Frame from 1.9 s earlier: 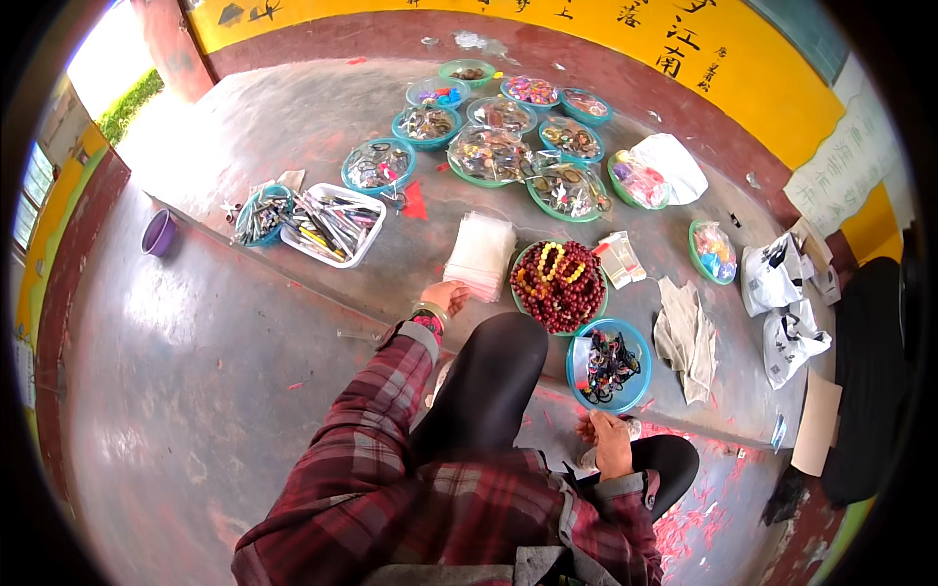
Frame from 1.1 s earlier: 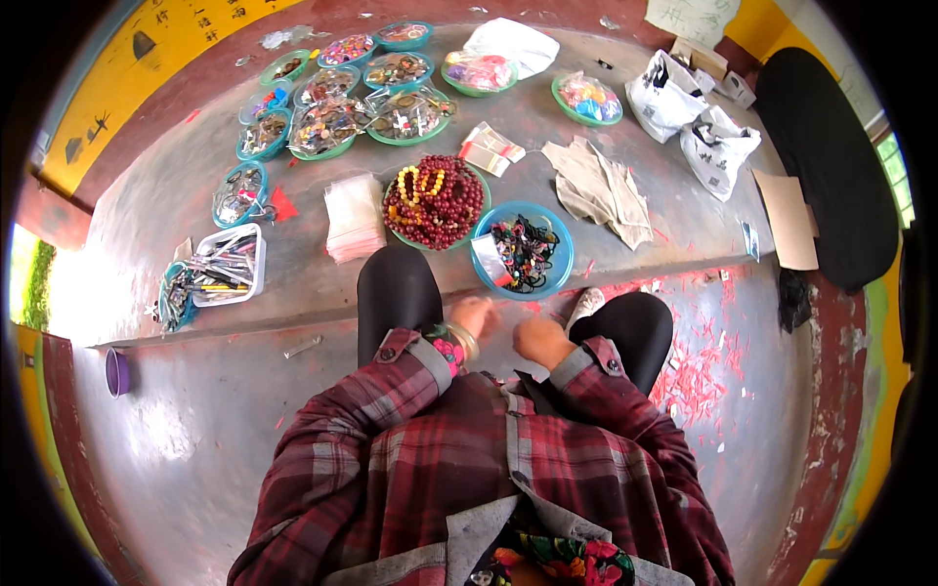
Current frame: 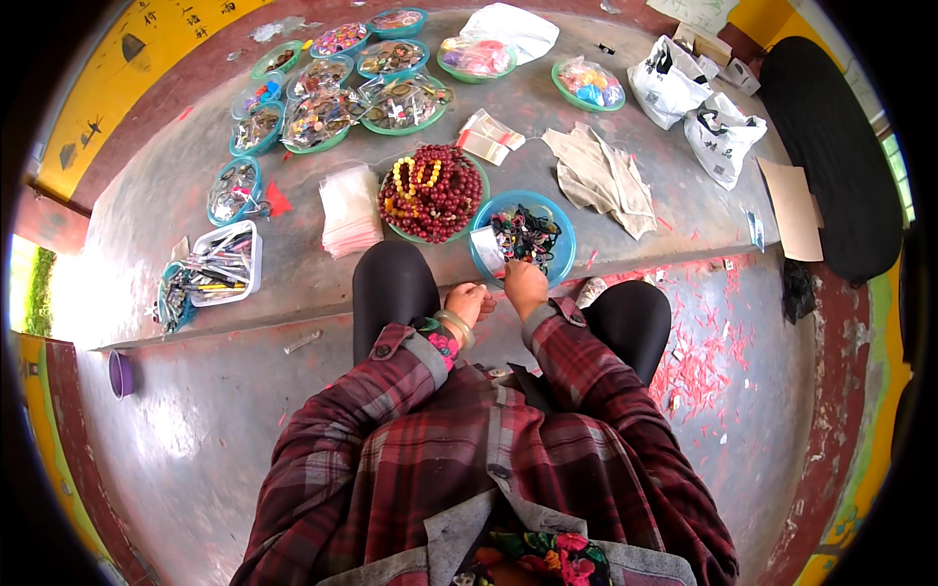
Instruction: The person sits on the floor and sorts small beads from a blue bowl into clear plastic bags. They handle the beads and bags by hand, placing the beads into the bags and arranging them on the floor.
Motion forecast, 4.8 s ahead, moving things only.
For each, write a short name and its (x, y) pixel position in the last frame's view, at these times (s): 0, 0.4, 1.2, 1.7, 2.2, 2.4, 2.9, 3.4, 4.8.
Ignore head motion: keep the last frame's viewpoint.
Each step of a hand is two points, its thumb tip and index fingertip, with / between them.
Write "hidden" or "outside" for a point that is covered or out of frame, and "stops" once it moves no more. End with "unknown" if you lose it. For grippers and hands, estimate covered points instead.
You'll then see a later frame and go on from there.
left hand: (484, 283)/(488, 296) (479, 279)/(484, 290) (485, 288)/(487, 282) (492, 294)/(495, 291) (490, 295)/(493, 294) (489, 296)/(492, 294) (489, 295)/(492, 294) (496, 287)/(489, 261) (497, 277)/(505, 278)
right hand: (510, 268)/(511, 273) (510, 254)/(510, 257) (506, 269)/(507, 267) (509, 276)/(514, 278) (522, 254)/(522, 255) (516, 256)/(520, 254) (517, 253)/(514, 251) (508, 287)/(509, 282) (520, 282)/(517, 283)

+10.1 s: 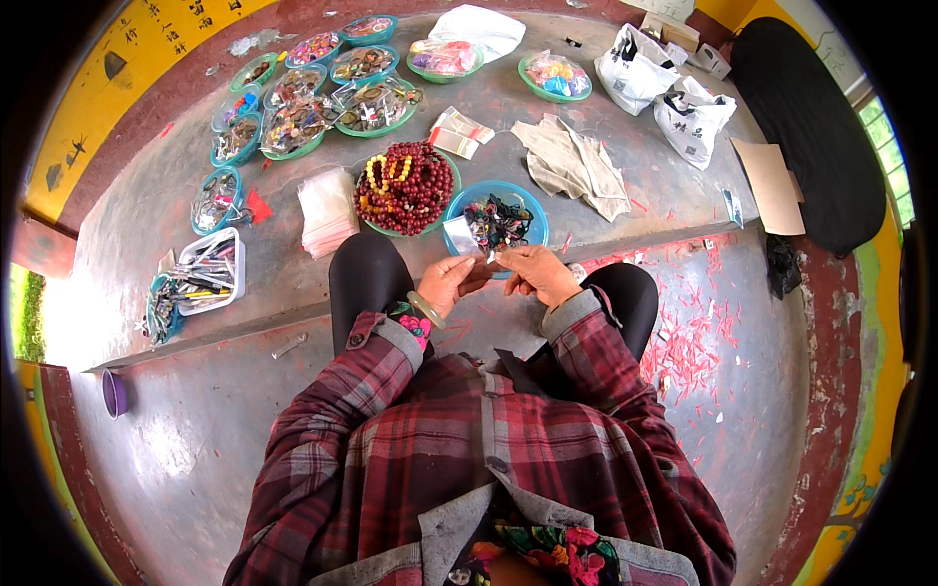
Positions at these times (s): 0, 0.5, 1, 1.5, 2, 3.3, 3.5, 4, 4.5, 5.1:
small clear zip bag: (485, 262) (488, 263) (487, 259) (485, 260) (475, 260) (463, 256) (458, 240) (456, 247) stops
left hand: (469, 262)/(482, 259) (471, 264)/(486, 258) (469, 263)/(481, 254) (466, 261)/(479, 255) (458, 259)/(470, 255) (449, 253)/(447, 252) (426, 234)/(430, 231) (432, 242)/(434, 238) (437, 247)/(439, 245) (438, 246)/(439, 245)
right hand: (500, 256)/(495, 264) (501, 254)/(492, 262) (502, 250)/(489, 263) (505, 248)/(490, 259) (497, 266)/(488, 264) (491, 257)/(484, 244) (528, 219)/(525, 210) (508, 251)/(510, 253) (494, 254)/(496, 254) (505, 248)/(506, 246)

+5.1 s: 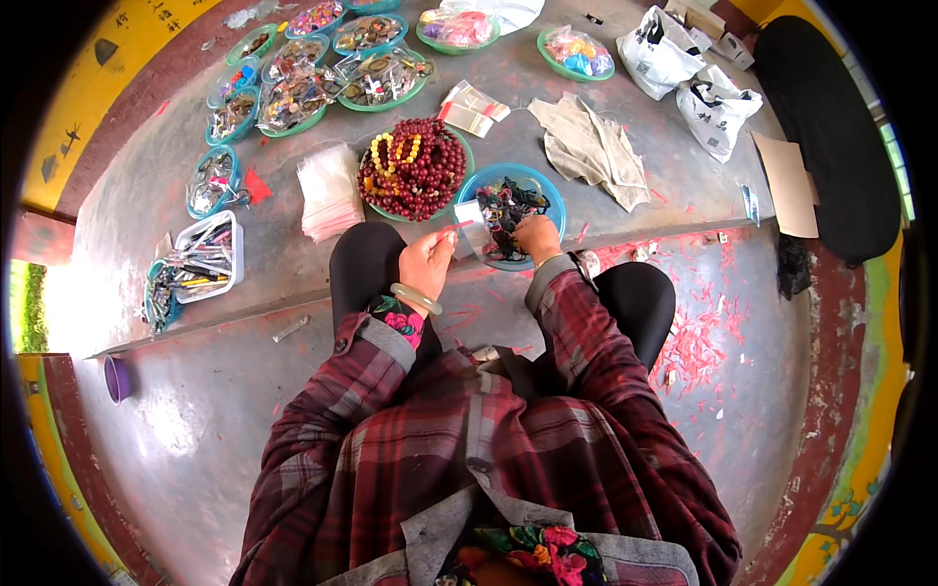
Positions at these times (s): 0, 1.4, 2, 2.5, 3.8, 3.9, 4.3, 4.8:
black cord with colored beads: hidden (566, 193) (544, 185) (538, 195) (521, 208) (540, 197) (550, 192) (550, 190)
left hand: (449, 237)/(451, 235) (459, 241)/(457, 242) (460, 241)/(458, 242) (459, 239)/(459, 244) (490, 276)/(496, 271) (491, 272)/(497, 268) (507, 236)/(515, 230) (473, 271)/(482, 265)
right hand: (519, 234)/(520, 231) (571, 180)/(567, 158) (546, 188)/(546, 170) (543, 193)/(537, 179) (529, 205)/(523, 200) (545, 191)/(540, 185) (573, 178)/(555, 176) (564, 198)/(554, 175)

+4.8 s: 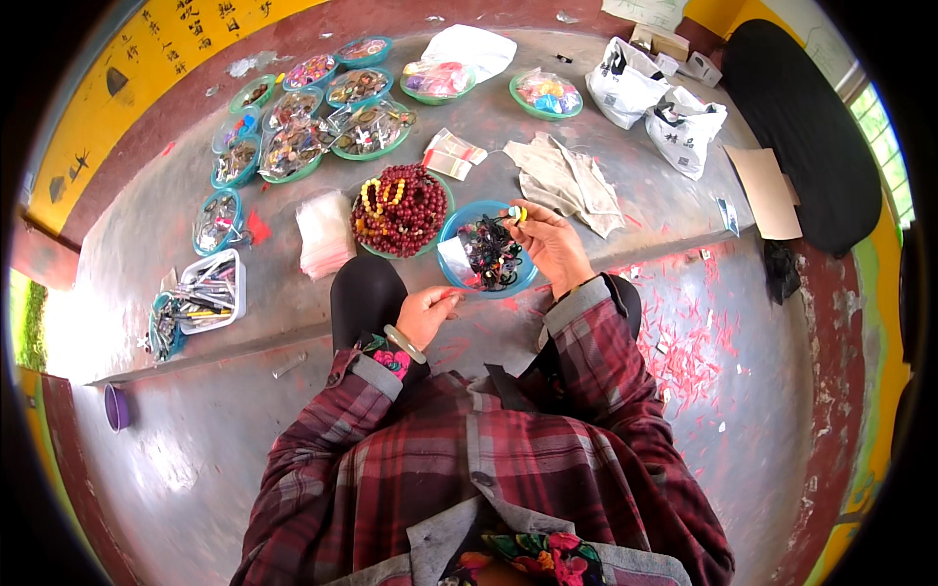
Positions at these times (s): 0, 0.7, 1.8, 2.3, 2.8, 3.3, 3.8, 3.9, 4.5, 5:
small clear zip bag: (460, 271) (459, 274) (459, 274) (461, 273) (460, 273) (464, 281) (468, 301) stops
black cord with colored beads: (514, 217) (698, 311) (524, 249) (511, 261) (493, 269) (482, 286) (471, 299) (471, 301) (474, 305) (476, 309)
right hand: (527, 222)/(517, 203) (702, 314)/(705, 298) (533, 235)/(507, 231) (517, 250)/(497, 245) (499, 279)/(486, 254) (492, 287)/(483, 275) (482, 295)/(482, 292) (482, 297)/(484, 295) (484, 302)/(487, 300) (482, 300)/(475, 290)

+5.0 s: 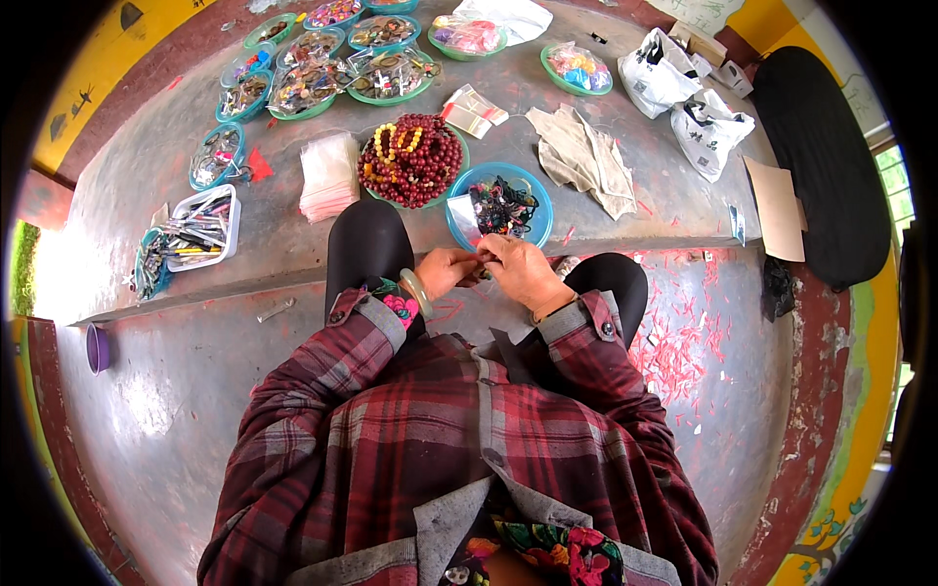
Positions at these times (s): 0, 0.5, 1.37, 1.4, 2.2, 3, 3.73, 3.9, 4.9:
left hand: (474, 261)/(483, 264) (463, 245)/(478, 248) (462, 241)/(480, 240) (462, 240)/(480, 241) (464, 242)/(484, 244) (465, 243)/(484, 245) (459, 237)/(479, 239) (458, 232)/(479, 233) (459, 239)/(471, 237)
right hand: (491, 261)/(485, 251) (493, 242)/(495, 215) (495, 254)/(492, 243) (494, 255)/(491, 244) (489, 268)/(483, 259) (490, 272)/(491, 261) (489, 249)/(490, 230) (489, 251)/(490, 241) (487, 246)/(483, 249)

